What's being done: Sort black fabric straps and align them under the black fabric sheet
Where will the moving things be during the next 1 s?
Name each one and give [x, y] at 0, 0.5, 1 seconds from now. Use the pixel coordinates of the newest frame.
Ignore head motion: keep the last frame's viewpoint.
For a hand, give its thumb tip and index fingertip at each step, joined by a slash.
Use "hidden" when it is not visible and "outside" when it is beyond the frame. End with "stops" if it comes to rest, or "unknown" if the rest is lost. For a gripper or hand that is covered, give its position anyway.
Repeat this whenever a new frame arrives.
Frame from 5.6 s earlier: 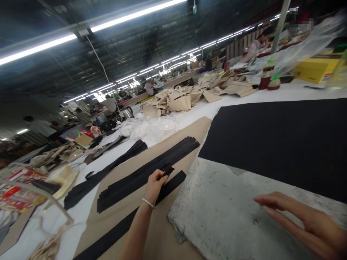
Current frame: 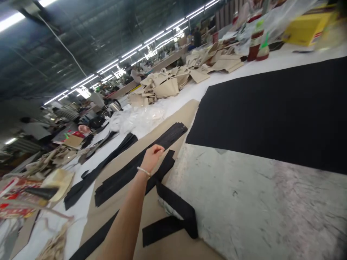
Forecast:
black fabric strap: [187, 214] [188, 214] [181, 224]
left hand: [163, 151]/[164, 152] [170, 197]/[171, 184] [175, 237]/[172, 243]

